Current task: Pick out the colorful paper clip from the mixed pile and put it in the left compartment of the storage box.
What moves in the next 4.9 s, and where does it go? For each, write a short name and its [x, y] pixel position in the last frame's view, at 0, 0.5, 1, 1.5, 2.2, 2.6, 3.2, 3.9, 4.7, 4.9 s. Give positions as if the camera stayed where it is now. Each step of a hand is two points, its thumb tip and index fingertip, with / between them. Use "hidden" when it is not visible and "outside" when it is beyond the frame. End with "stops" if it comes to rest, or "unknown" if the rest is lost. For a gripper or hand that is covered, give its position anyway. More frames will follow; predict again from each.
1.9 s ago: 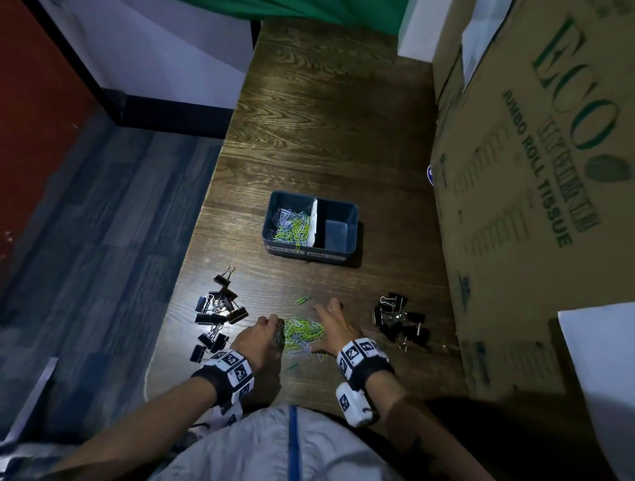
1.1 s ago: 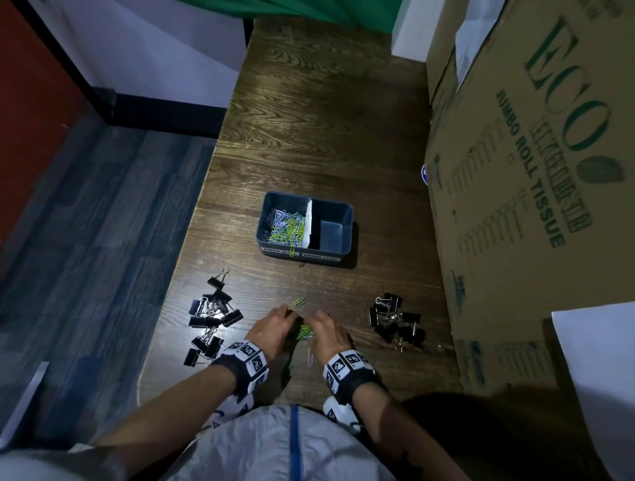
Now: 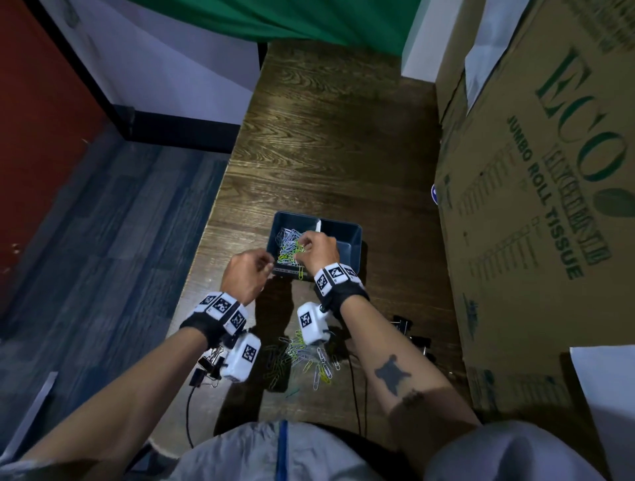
left hand: [272, 265]/[274, 263] [278, 388]/[279, 339] [294, 361]/[293, 331] [282, 362]/[293, 335] [286, 268]/[284, 265] [279, 240]/[282, 235] [288, 305]/[289, 302] [297, 369]/[306, 322] [289, 285]/[293, 284] [297, 245]/[301, 242]
right hand: [295, 256]/[297, 248] [324, 357]/[323, 321] [309, 360]/[316, 323] [315, 366]/[311, 342] [297, 292]/[299, 291] [298, 256]/[297, 250] [314, 292]/[311, 295] [316, 368]/[318, 320] [316, 330]/[310, 331] [310, 291]/[305, 291]

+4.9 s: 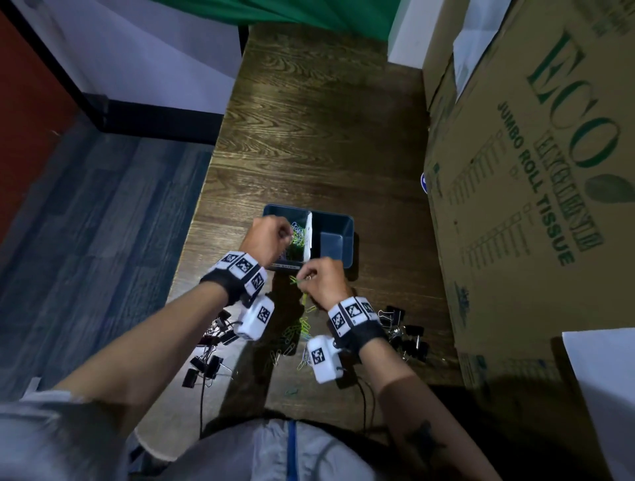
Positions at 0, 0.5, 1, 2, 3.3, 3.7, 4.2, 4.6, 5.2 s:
bunch of colorful paper clips: [298, 335] [298, 335] [298, 335] [294, 347] [299, 349] [299, 352] [297, 351] [299, 356] [299, 356]
left hand: [289, 238]/[292, 235] [273, 275]/[277, 267] [263, 365]/[266, 332] [298, 361]/[286, 325] [269, 377]/[282, 339] [294, 380]/[285, 327] [281, 358]/[285, 348] [274, 323]/[277, 320] [268, 257]/[274, 252]
right hand: [304, 285]/[299, 285] [289, 237]/[286, 231] [319, 339]/[321, 319] [305, 339]/[298, 304] [310, 357]/[306, 321] [300, 369]/[305, 312] [306, 352]/[300, 342] [321, 341]/[314, 338] [302, 249]/[297, 249]

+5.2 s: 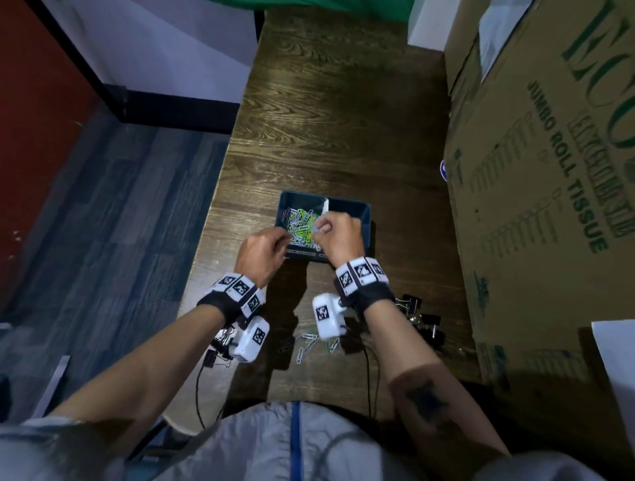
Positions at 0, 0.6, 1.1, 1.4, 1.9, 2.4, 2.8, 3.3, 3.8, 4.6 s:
left hand: [285, 243]/[290, 238] [291, 371]/[284, 346] [298, 339]/[291, 331] [291, 342]/[289, 324] [305, 364]/[302, 316] [296, 343]/[301, 336] [288, 320]/[292, 318] [286, 223]/[289, 218] [281, 324]/[284, 301] [303, 353]/[307, 315]
right hand: [318, 235]/[314, 235] [334, 331]/[339, 317] [319, 321]/[323, 305] [323, 329]/[320, 305] [314, 356]/[317, 319] [323, 343]/[315, 333] [331, 335]/[327, 329] [308, 229]/[309, 222] [316, 298]/[320, 283] [318, 352]/[318, 324]

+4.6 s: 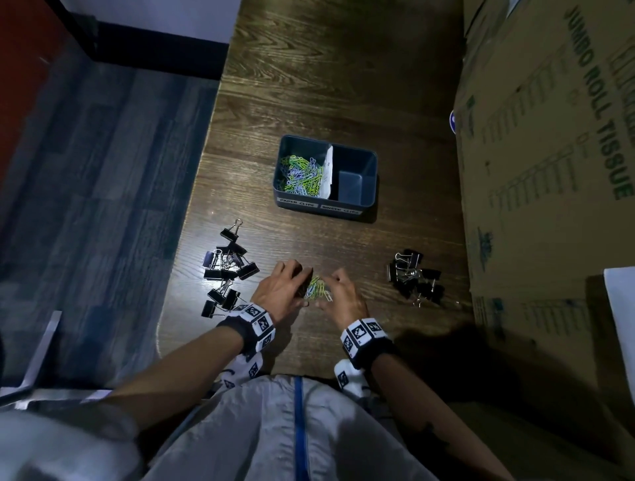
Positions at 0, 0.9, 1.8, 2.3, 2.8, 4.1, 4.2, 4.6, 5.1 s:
bunch of colorful paper clips: [317, 289] [317, 294] [313, 294] [313, 294] [313, 292] [328, 216] [324, 186] hidden hidden
left hand: [305, 305]/[308, 268] [296, 292]/[298, 287] [292, 237]/[292, 231] [287, 299]/[294, 283] [293, 295]/[293, 287] [300, 224]/[300, 223] [305, 260]/[299, 260] [320, 290]/[315, 281] [321, 295]/[320, 291]
right hand: [319, 304]/[319, 278] [329, 299]/[322, 299] [317, 190]/[314, 180] [329, 316]/[325, 308] [318, 298]/[315, 287] [326, 225]/[328, 222] [325, 195]/[325, 194] [345, 201]/[345, 201] [401, 271]/[417, 259]

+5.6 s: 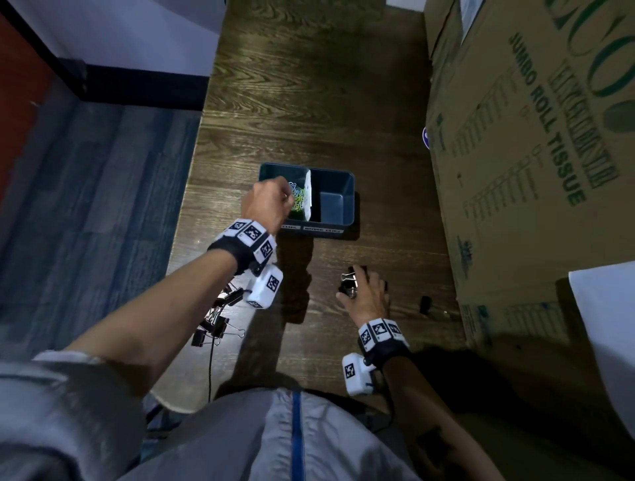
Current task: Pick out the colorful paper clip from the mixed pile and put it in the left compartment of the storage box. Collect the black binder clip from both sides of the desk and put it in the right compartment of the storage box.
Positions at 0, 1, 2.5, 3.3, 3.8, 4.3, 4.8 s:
larger bunch of black binder clips: [215, 317] [272, 297] [284, 302] [293, 306] [299, 305] [306, 321] [306, 321]
smaller bunch of black binder clips: [351, 284] [321, 294] [315, 313] hidden hidden hidden hidden
left hand: [291, 195]/[291, 196] [290, 318]/[291, 276] [267, 340]/[256, 293] [292, 328]/[298, 261] [284, 298]/[287, 273] [312, 260]/[305, 246] [319, 227]/[315, 213]
right hand: [340, 294]/[356, 267] [319, 297]/[325, 281] [342, 303]/[364, 292] [312, 333]/[302, 267] [315, 308]/[312, 278] [328, 287]/[323, 281] [348, 214]/[351, 204]

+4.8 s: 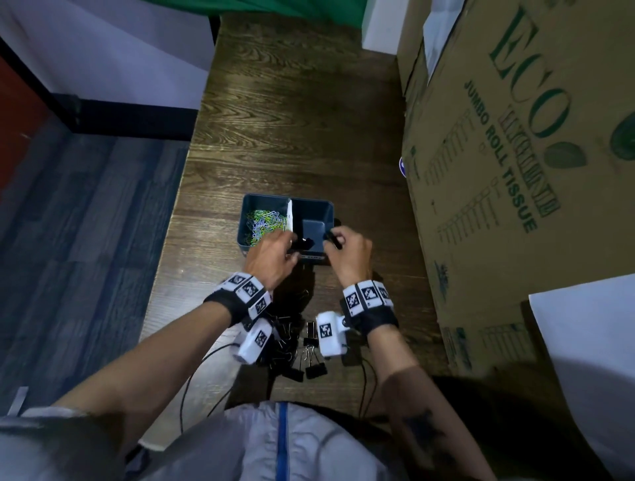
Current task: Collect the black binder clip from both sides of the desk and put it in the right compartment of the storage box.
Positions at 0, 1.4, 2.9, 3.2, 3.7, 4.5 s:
larger bunch of black binder clips: [291, 349] [285, 330] [287, 334] [287, 332] [300, 288] [308, 233]
left hand: [299, 255]/[295, 242] [273, 331]/[271, 317] [285, 363]/[285, 306] [277, 342]/[284, 313] [303, 274]/[307, 270] [270, 350]/[260, 299]
right hand: [326, 243]/[329, 232] [300, 336]/[303, 302] [300, 366]/[301, 314] [300, 341]/[302, 322] [316, 323]/[317, 315] [321, 264]/[327, 254]

